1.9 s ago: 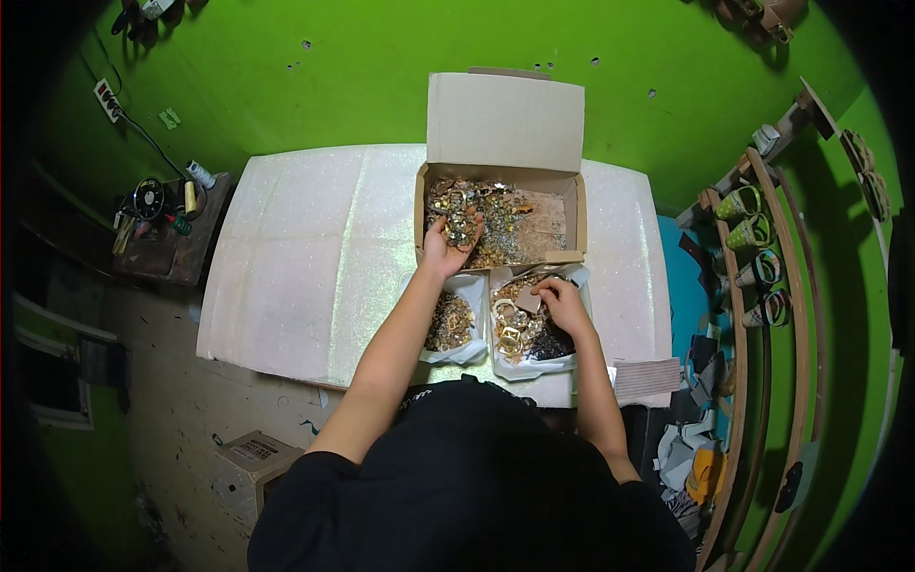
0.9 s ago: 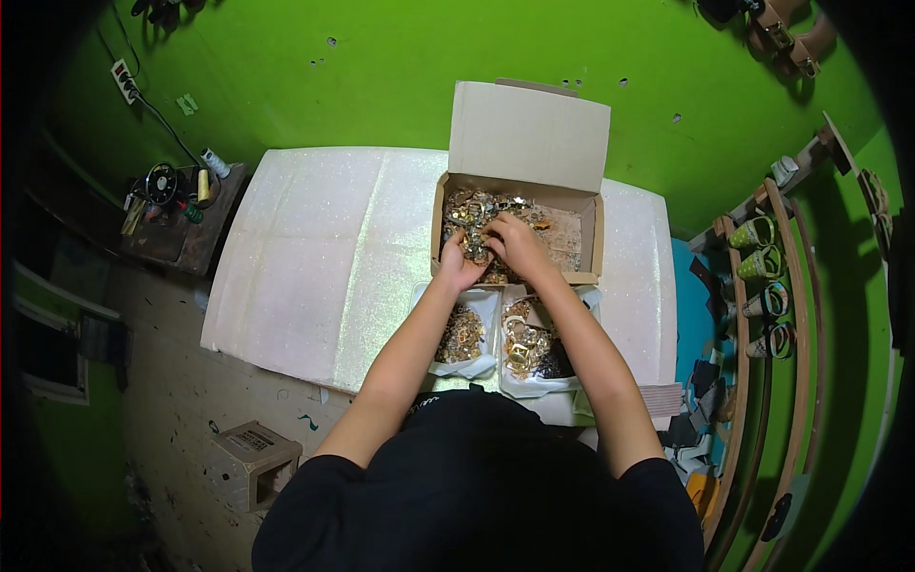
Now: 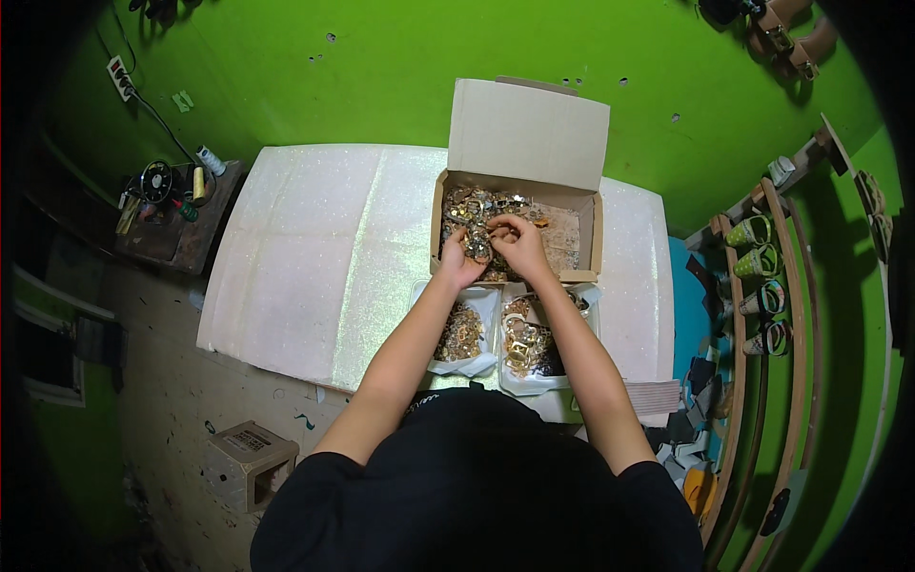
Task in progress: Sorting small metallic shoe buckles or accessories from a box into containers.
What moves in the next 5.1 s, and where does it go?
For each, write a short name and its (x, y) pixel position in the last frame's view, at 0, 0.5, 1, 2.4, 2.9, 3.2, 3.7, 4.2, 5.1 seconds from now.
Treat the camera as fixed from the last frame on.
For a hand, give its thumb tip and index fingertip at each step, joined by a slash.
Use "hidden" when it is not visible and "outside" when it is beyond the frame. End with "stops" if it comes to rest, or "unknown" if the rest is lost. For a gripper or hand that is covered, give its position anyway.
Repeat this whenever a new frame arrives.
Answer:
right hand: (496, 240)/(493, 233) (509, 251)/(497, 246) (478, 313)/(475, 311) (499, 239)/(502, 230) (495, 285)/(496, 278) (478, 313)/(476, 305) (501, 240)/(498, 225) (483, 226)/(483, 219) (525, 214)/(527, 207)

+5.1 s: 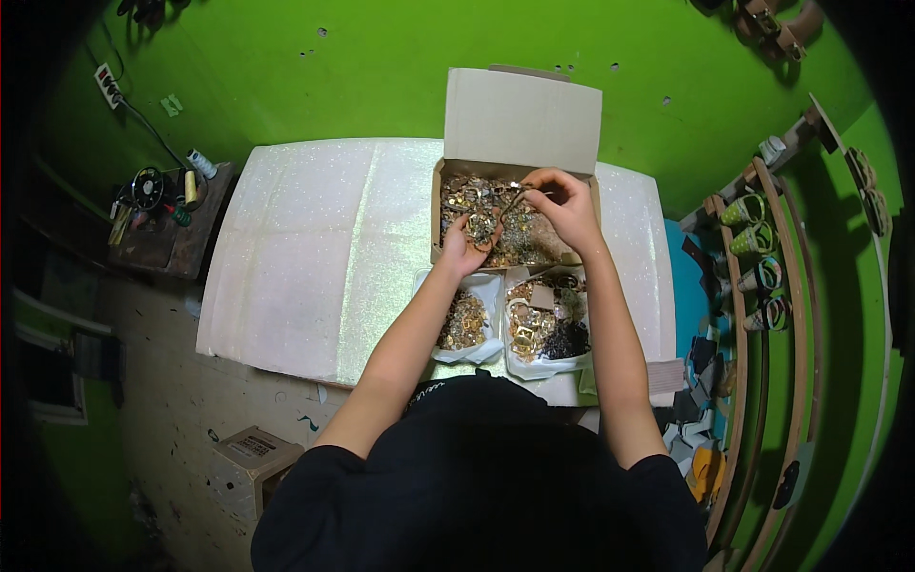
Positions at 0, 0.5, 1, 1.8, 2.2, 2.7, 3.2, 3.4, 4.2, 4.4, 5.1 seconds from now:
right hand: (526, 197)/(527, 190) (582, 302)/(584, 300) (580, 296)/(584, 294) (485, 217)/(486, 209) (492, 206)/(496, 204) (503, 256)/(505, 255) (489, 227)/(495, 228) (486, 218)/(491, 217) (512, 178)/(508, 180) (553, 205)/(549, 204) (586, 324)/(588, 323)

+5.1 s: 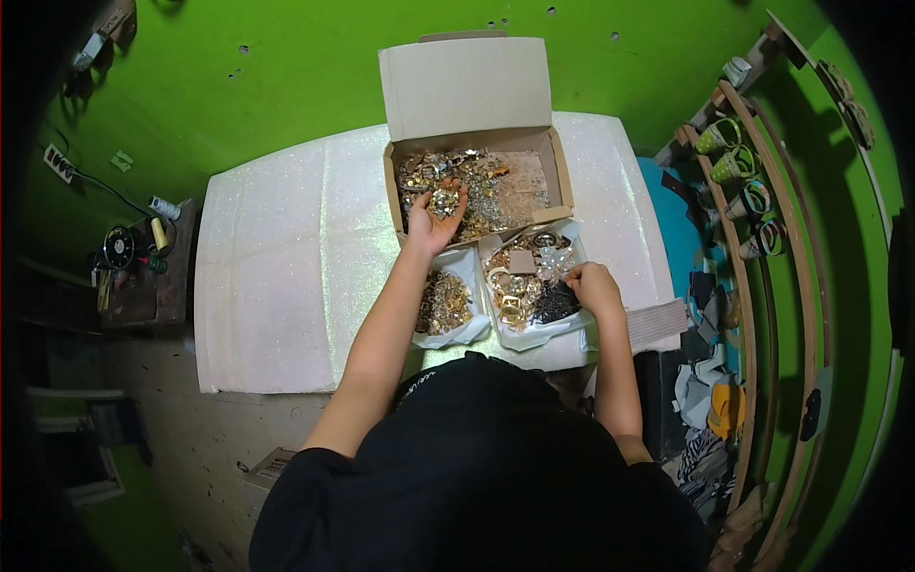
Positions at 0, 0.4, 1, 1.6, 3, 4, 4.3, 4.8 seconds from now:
shiny silver buckle: hidden hidden hidden hidden (470, 191) (473, 190) (473, 193) (519, 239)
right hand: (572, 281)/(575, 279) (480, 221)/(479, 209) (446, 193)/(446, 187) (443, 190)/(438, 182) (466, 192)/(463, 179) (475, 192)/(475, 176) (478, 202)/(477, 176) (521, 248)/(514, 235)

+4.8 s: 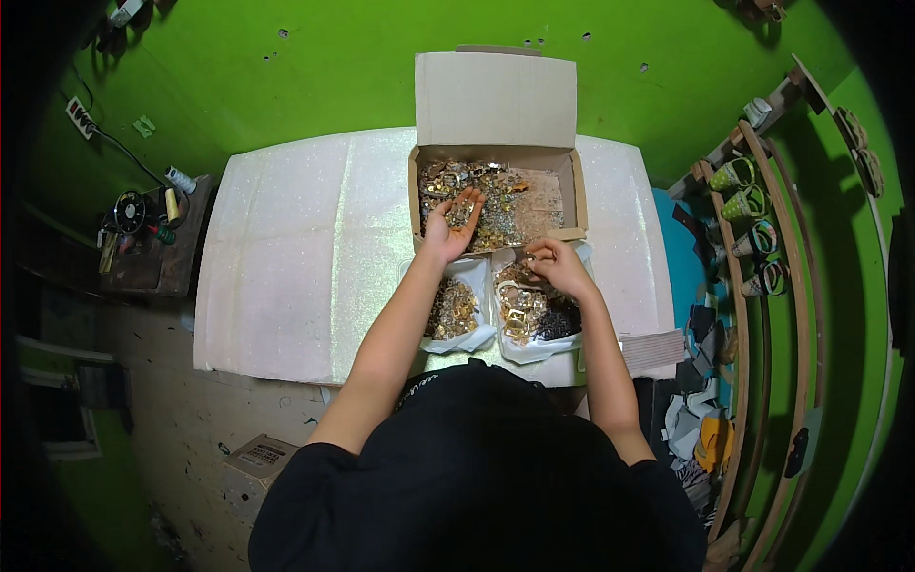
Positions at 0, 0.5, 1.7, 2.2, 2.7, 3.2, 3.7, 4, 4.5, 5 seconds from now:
right hand: (533, 264)/(527, 250) (544, 296)/(540, 284) (471, 223)/(464, 212) (469, 218)/(466, 208) (471, 201)/(472, 200) (479, 214)/(479, 213) (475, 277)/(478, 268) (474, 280)/(474, 269) (486, 258)/(483, 252) (480, 214)/(476, 202)

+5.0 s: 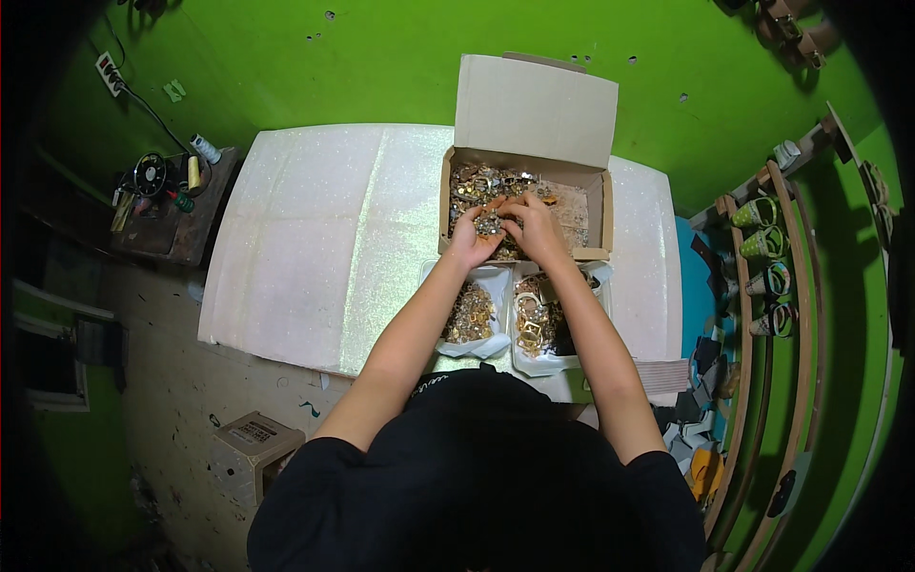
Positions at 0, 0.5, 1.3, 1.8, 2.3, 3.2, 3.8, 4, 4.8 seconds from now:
right hand: (508, 222)/(506, 210) (506, 204)/(501, 207) (485, 284)/(486, 280) (490, 291)/(479, 287) (505, 221)/(500, 204) (500, 214)/(499, 208) (488, 286)/(488, 275) (484, 290)/(483, 283) (491, 267)/(490, 263)

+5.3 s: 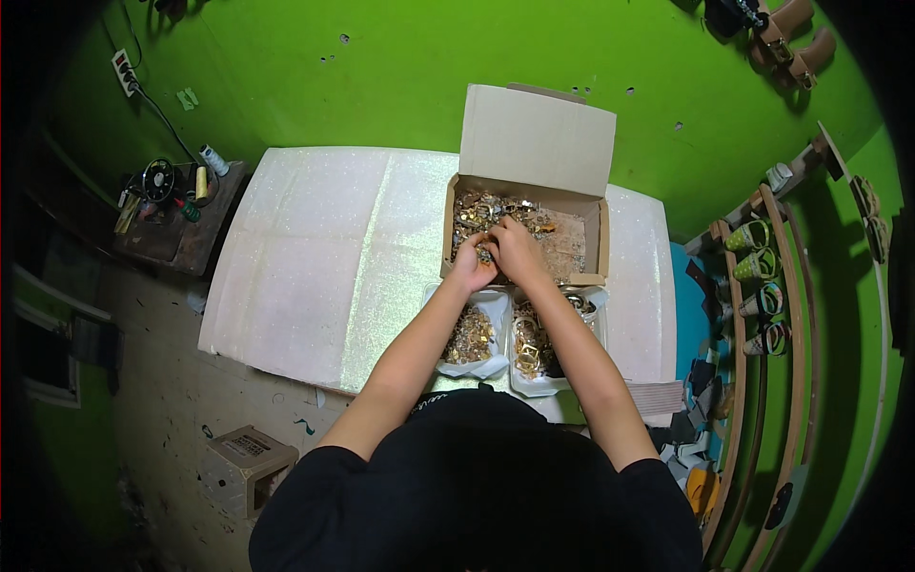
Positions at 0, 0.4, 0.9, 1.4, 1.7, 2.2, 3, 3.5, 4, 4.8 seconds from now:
left hand: (482, 232)/(489, 232) (480, 230)/(490, 231) (484, 230)/(510, 224) stops
right hand: (491, 244)/(494, 237) (499, 235)/(499, 228) (494, 256)/(487, 252) (490, 305)/(481, 301) (489, 310)/(477, 303) (487, 320)/(474, 310) (495, 254)/(497, 244) (491, 256)/(492, 243) (506, 246)/(498, 243) (507, 278)/(508, 274)

